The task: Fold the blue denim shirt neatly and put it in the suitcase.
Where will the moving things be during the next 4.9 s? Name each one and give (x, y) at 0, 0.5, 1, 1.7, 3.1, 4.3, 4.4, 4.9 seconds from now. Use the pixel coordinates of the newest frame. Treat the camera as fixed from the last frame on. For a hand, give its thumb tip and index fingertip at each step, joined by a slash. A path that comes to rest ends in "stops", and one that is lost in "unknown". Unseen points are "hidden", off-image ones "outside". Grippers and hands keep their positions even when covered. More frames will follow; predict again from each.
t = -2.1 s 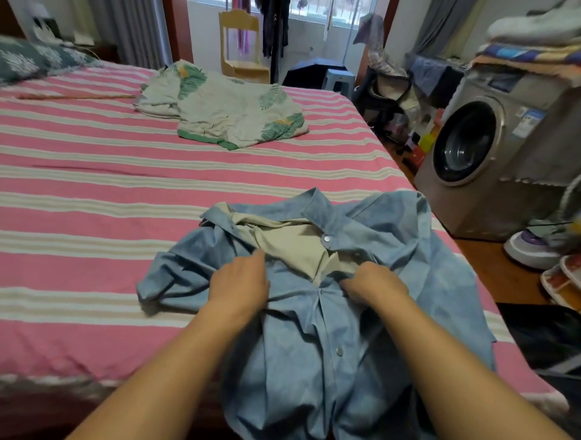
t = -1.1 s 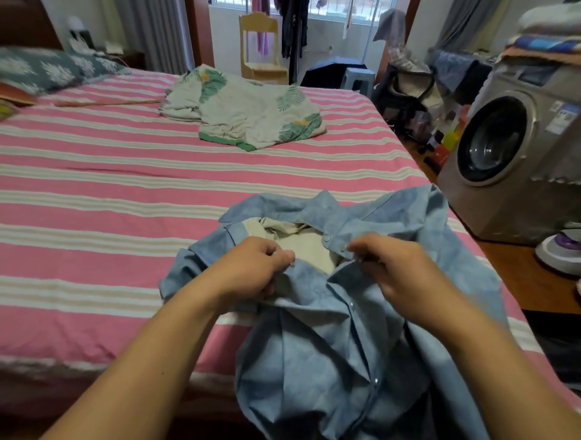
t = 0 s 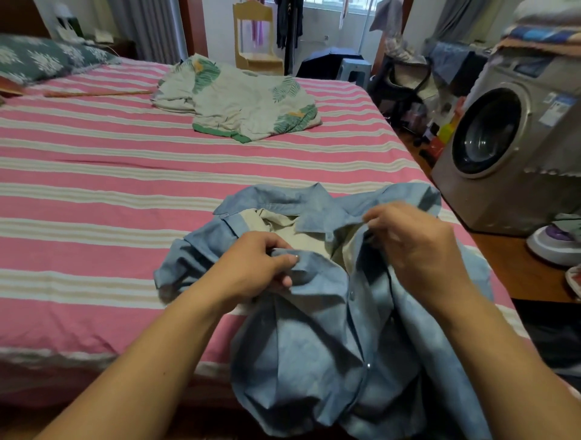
blue denim shirt: (350, 304) (349, 315) (349, 317) (347, 302) (342, 309) (338, 298) (340, 297) (354, 292)
left hand: (294, 258)/(292, 262) (304, 276)/(304, 283) (307, 278)/(306, 281) (301, 244)/(311, 246) (270, 265)/(257, 275) (298, 248)/(293, 256) (285, 234)/(280, 245) (289, 248)/(270, 252)
right hand: (383, 226)/(369, 225) (306, 281)/(303, 275) (304, 285)/(313, 275) (328, 248)/(348, 212) (346, 232)/(361, 239) (331, 256)/(334, 257) (361, 226)/(364, 232) (318, 236)/(320, 242)

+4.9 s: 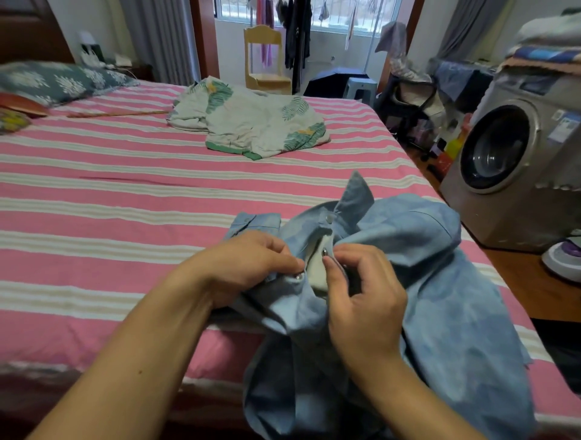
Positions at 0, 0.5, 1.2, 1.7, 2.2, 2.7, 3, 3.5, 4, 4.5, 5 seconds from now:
blue denim shirt: (372, 313) (387, 311) (384, 308) (362, 333) (363, 328) (363, 323) (354, 332) (358, 337) (362, 331) stops
left hand: (305, 266)/(287, 271) (306, 265)/(291, 273) (300, 274)/(277, 281) (277, 334)/(294, 340) (290, 276)/(283, 273) (299, 271)/(293, 268) (281, 301)/(279, 298) (304, 287)/(299, 299) (304, 292)/(293, 308) (311, 295)/(302, 314) (324, 321)/(311, 314)
right hand: (335, 255)/(337, 262) (323, 277)/(323, 282) (313, 292)/(307, 289) (329, 270)/(301, 231) (332, 291)/(319, 289) (337, 248)/(329, 246) (345, 323)/(347, 315) (319, 313)/(318, 305) (310, 307)/(314, 306) (307, 310)/(310, 308) (314, 310)/(313, 305)

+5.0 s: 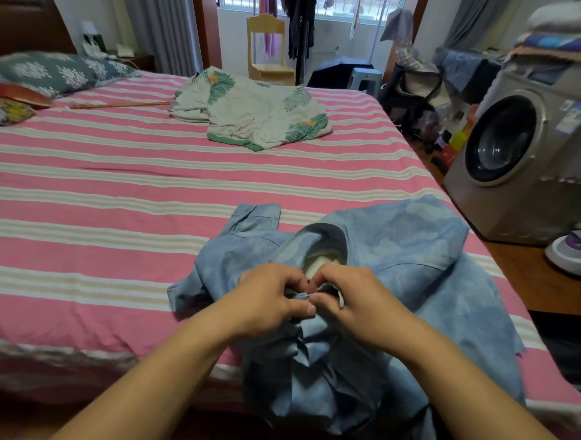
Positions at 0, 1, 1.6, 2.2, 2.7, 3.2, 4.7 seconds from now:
blue denim shirt: (359, 318) (364, 326) (363, 324) (363, 326) (366, 327) (363, 325) (361, 324)
left hand: (320, 308)/(307, 301) (289, 279)/(298, 276) (290, 292)/(303, 285) (287, 259)/(308, 260) (282, 288)/(283, 293) (275, 273)/(279, 282) (305, 273)/(293, 259)
right hand: (310, 297)/(309, 292) (392, 278)/(383, 290) (373, 257)/(374, 276) (363, 248)/(361, 260) (384, 281)/(381, 286) (411, 267)/(405, 276) (375, 243)/(367, 236)

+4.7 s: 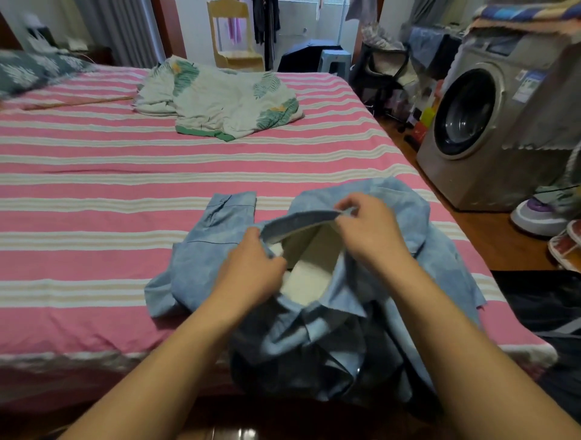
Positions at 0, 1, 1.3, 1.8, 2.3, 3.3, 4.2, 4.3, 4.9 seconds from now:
blue denim shirt: (336, 295) hidden outside (338, 168) (296, 94) hidden (256, 218) (249, 220) (248, 217)

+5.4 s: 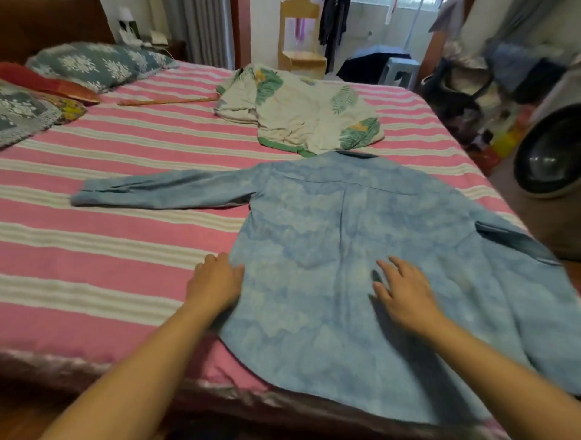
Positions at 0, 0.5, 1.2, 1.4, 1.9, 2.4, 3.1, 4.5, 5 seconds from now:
blue denim shirt: (354, 263) (375, 279) (387, 275) (345, 254) (401, 279) (386, 290) (392, 307) (362, 242) (398, 223)
left hand: (239, 266)/(225, 267) (215, 305)/(211, 313) (483, 349)/(474, 303) (498, 360)/(477, 312) (511, 421)/(503, 372) (217, 320)/(193, 325) (262, 341)/(253, 312) (306, 197)/(293, 189) (440, 227)/(430, 215)
right hand: (376, 282)/(383, 266) (511, 364)/(519, 377) outside outside (536, 339)/(530, 338) (547, 375)/(548, 387) (567, 365)/(569, 339) (427, 214)/(437, 206) (574, 252)/(572, 264)

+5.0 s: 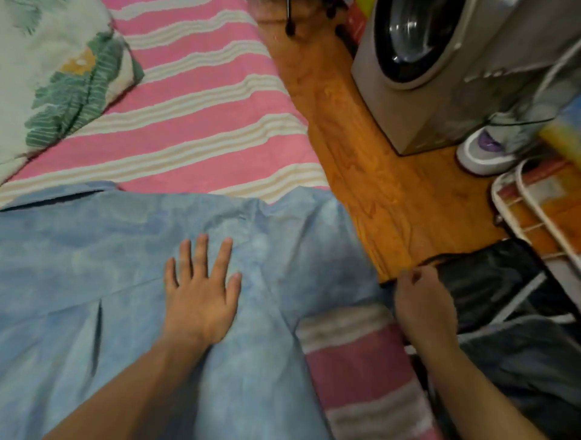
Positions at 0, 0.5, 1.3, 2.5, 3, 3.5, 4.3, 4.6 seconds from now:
blue denim shirt: (127, 354) (130, 357) outside outside outside outside outside outside
left hand: (234, 277)/(223, 247) (239, 268)/(226, 237) outside outside outside outside outside outside
right hand: (407, 270)/(407, 280) (391, 292)/(389, 281) outside/(178, 427) (210, 218)/(201, 213) (189, 208)/(196, 197) (159, 296)/(175, 254) outside outside

